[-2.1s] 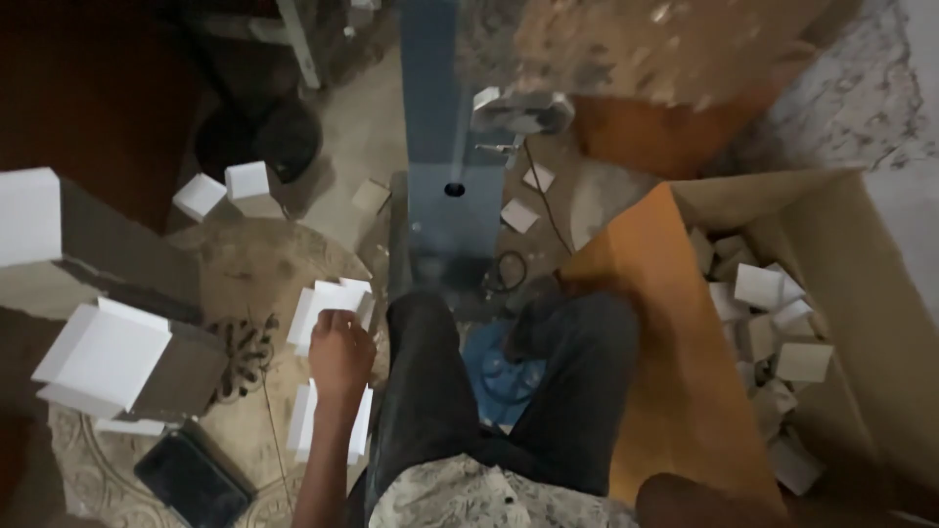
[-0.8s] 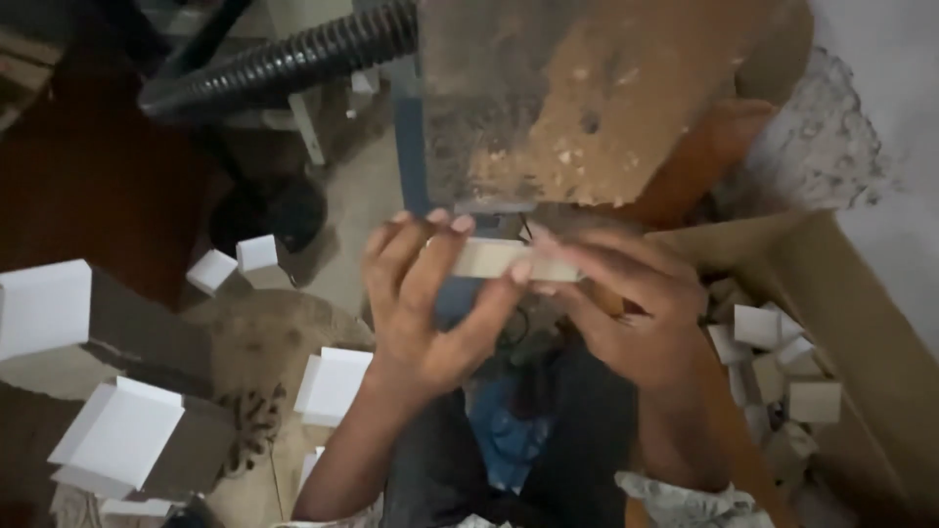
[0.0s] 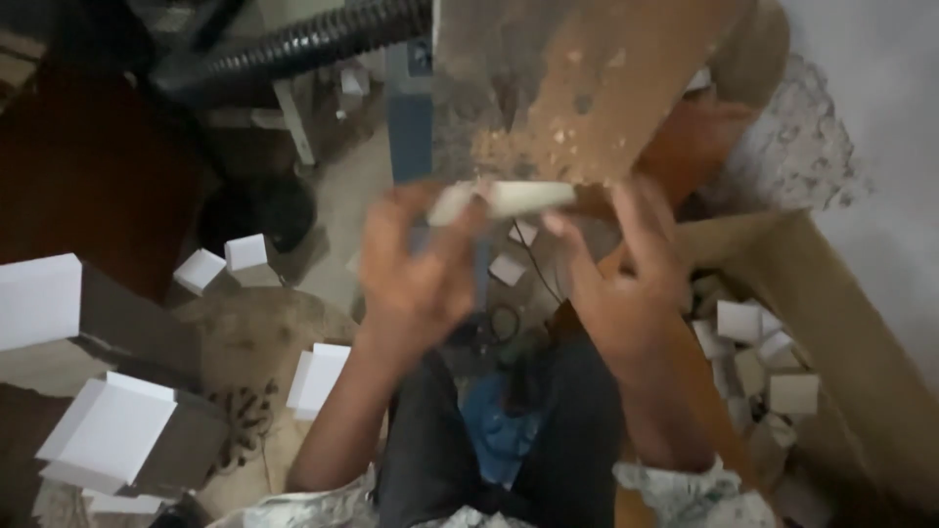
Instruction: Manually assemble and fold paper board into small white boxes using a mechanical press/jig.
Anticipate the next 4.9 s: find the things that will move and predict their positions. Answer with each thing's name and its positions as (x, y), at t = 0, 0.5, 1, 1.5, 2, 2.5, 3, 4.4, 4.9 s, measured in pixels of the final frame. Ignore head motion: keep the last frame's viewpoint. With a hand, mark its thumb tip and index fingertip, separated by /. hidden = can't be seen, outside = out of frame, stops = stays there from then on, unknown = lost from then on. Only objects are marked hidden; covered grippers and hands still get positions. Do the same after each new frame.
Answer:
small white paperboard box: (506, 199) (512, 210) (485, 219) (499, 218) (507, 288) (490, 321) (496, 321) (502, 254) (507, 332)
left hand: (465, 240)/(487, 212) (467, 239)/(486, 217) (429, 213)/(432, 192) (461, 251)/(434, 190) (480, 371)/(428, 244) (457, 352)/(465, 341) (432, 346)/(415, 309) (430, 338)/(358, 233) (468, 424)/(432, 310)
right hand: (541, 229)/(567, 196) (542, 233)/(556, 196) (523, 219)/(539, 186) (540, 248)/(550, 202) (539, 328)/(533, 329) (525, 349)/(514, 328) (541, 339)/(547, 299) (537, 294)/(545, 272) (552, 420)/(573, 333)

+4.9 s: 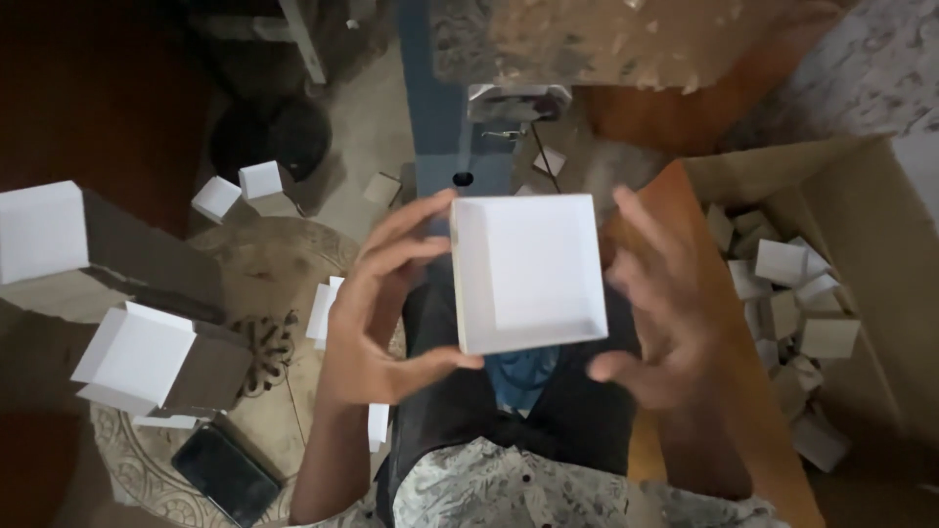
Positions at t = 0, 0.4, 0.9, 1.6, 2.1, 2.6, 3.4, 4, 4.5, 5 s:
small white paperboard box: (528, 273) (560, 323) (819, 218) hidden hidden hidden hidden hidden hidden hidden
small white paperboard box: (323, 311) (323, 311) (341, 301) (486, 290) (507, 132) (518, 94) (523, 139) (513, 132) (507, 171) (542, 248)
left hand: (482, 368)/(443, 247) (486, 412)/(468, 293) (393, 290)/(372, 275) (428, 291)/(428, 279) (450, 109)/(444, 86) (485, 121)/(481, 101) (464, 118)/(458, 96) (459, 115)/(455, 94) (492, 234)/(435, 98) (503, 322)/(467, 215)
right hand: (573, 366)/(603, 275) (618, 432)/(673, 228) (746, 397)/(828, 340) (520, 303)/(536, 242) (563, 128)/(581, 120) (593, 120)/(630, 97) (569, 136)/(587, 120) (562, 133)/(586, 95) (563, 205)/(561, 180) (542, 320)/(543, 308)

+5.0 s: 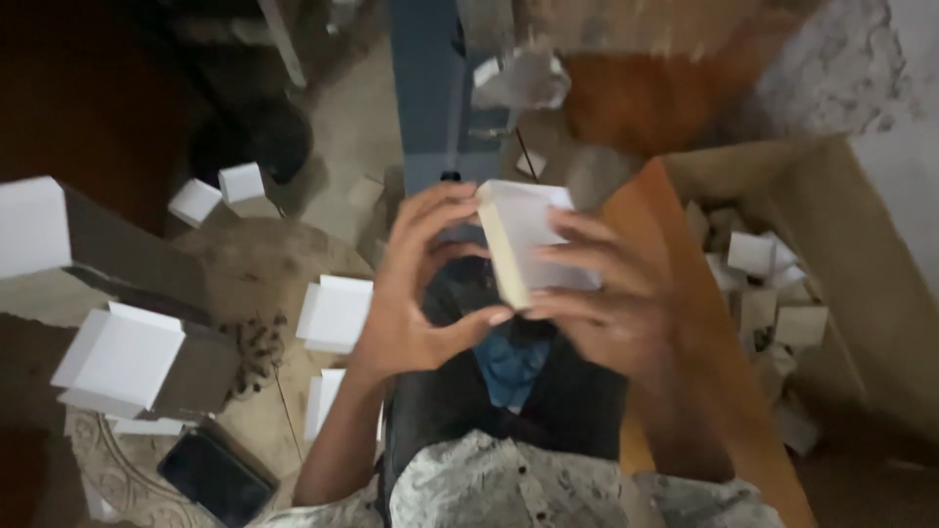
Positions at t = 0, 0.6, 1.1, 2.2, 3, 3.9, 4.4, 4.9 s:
small white paperboard box: (534, 242) (555, 282) (544, 322) (778, 246) (750, 258) stops
small white paperboard box: (336, 314) (336, 314) (336, 314) (324, 311) (513, 159) (496, 130) (566, 150) (509, 122)
left hand: (494, 317)/(459, 212) (513, 361)/(478, 238) (501, 415)/(461, 293) (363, 317)/(352, 314) (453, 180)/(439, 141) (430, 117)/(437, 86) (507, 166)/(523, 154) (451, 111)/(457, 76)
right hand: (532, 315)/(534, 303) (519, 370)/(518, 356) (609, 420)/(626, 253) (706, 340)/(770, 278) (542, 181)/(584, 132) (559, 131)/(589, 120) (559, 153)/(581, 131) (564, 130)/(583, 121)

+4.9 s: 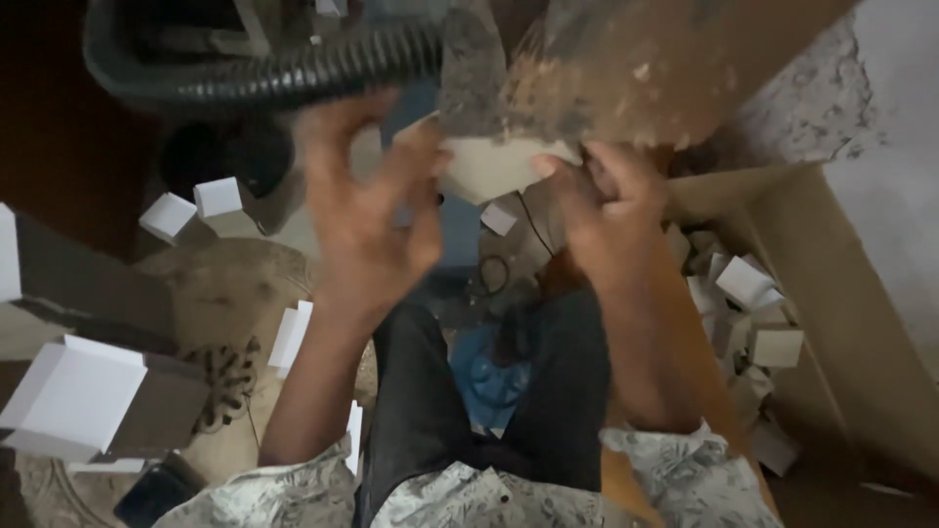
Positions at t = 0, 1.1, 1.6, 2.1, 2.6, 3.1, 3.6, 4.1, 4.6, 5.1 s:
small white paperboard box: (496, 164) (491, 285) (514, 362) (721, 274) hidden hidden hidden hidden hidden hidden
small white paperboard box: (291, 337) (291, 337) (291, 337) (309, 340) (473, 318) (481, 166) (474, 165) (538, 184) (489, 151) (483, 166)
left hand: (435, 157)/(440, 126) (466, 374)/(397, 201) (469, 473)/(428, 315) (360, 341)/(326, 321) (419, 312)/(416, 295) (410, 142)/(413, 122) (421, 166)/(409, 148) (461, 192)/(500, 169) (468, 186)/(477, 175) (426, 152)/(428, 126)
right hand: (552, 163)/(571, 153) (512, 349)/(516, 340) (590, 444)/(597, 264) (641, 370)/(668, 301) (498, 329)/(522, 264) (531, 149)/(550, 133) (535, 171)/(570, 145) (541, 177)/(571, 126) (543, 180)/(561, 133) (541, 153)/(554, 114)

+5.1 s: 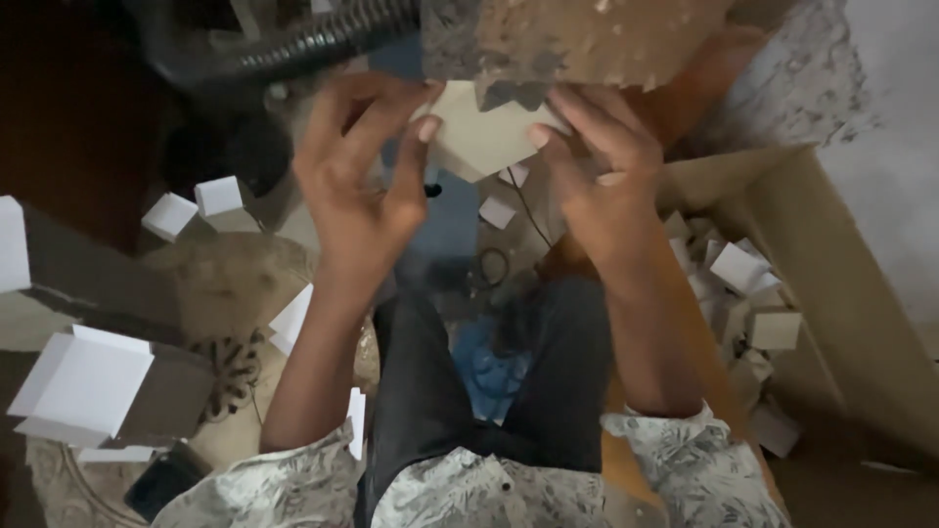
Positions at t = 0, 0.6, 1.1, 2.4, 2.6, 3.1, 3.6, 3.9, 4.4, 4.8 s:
small white paperboard box: (483, 132) (507, 236) (528, 272) (537, 334) (546, 326) (549, 331) (724, 252) hidden hidden hidden
small white paperboard box: (292, 320) (292, 320) (292, 320) (292, 320) (292, 320) (292, 320) (300, 335) (296, 332) (301, 327) (455, 273)
left hand: (427, 120)/(429, 92) (470, 327)/(414, 186) (488, 385)/(465, 260) (496, 418)/(472, 289) (500, 412)/(480, 279) (506, 403)/(469, 272) (323, 349)/(314, 340) (325, 356)/(326, 344) (322, 351)/(325, 337) (406, 267)/(406, 241)
right hand: (541, 126)/(553, 85) (528, 322)/(559, 247) (578, 363)/(596, 217) (583, 404)/(570, 288) (582, 401)/(569, 288) (581, 399)/(571, 298) (671, 307)/(736, 271) (622, 286)/(659, 239) (567, 278)/(581, 234) (472, 278)/(477, 221)

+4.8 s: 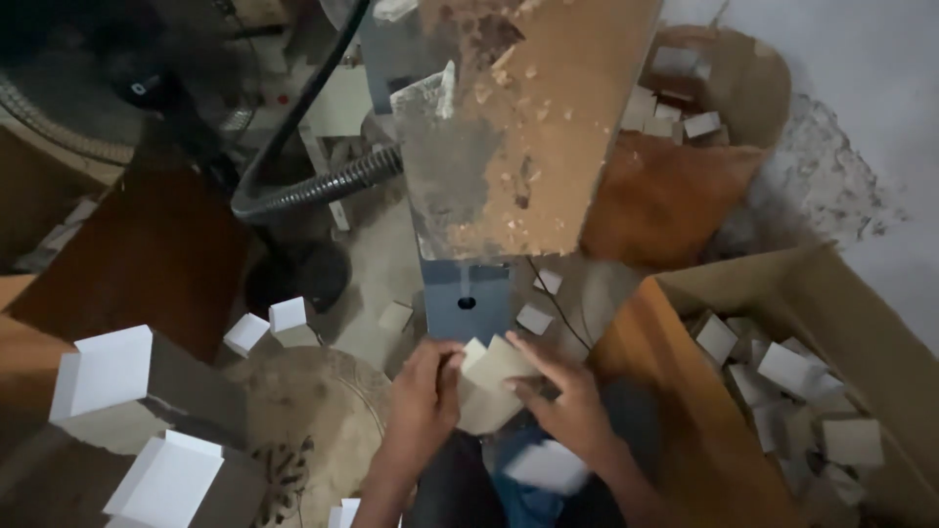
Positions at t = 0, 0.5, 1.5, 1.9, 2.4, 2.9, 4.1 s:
small white paperboard box: (491, 381) (484, 276) (484, 276) (479, 280) (493, 265) (481, 273) (539, 421)
left hand: (450, 373)/(450, 350) (439, 262)/(433, 253) (447, 270)/(440, 257) (432, 262)/(426, 250) (440, 277)/(449, 254) (464, 297)/(420, 237) (508, 492)/(498, 391)
right hand: (508, 385)/(512, 333) (528, 265)/(537, 259) (523, 268)/(535, 250) (520, 269)/(530, 251) (525, 272)/(540, 246) (520, 281)/(535, 248) (596, 485)/(589, 359)

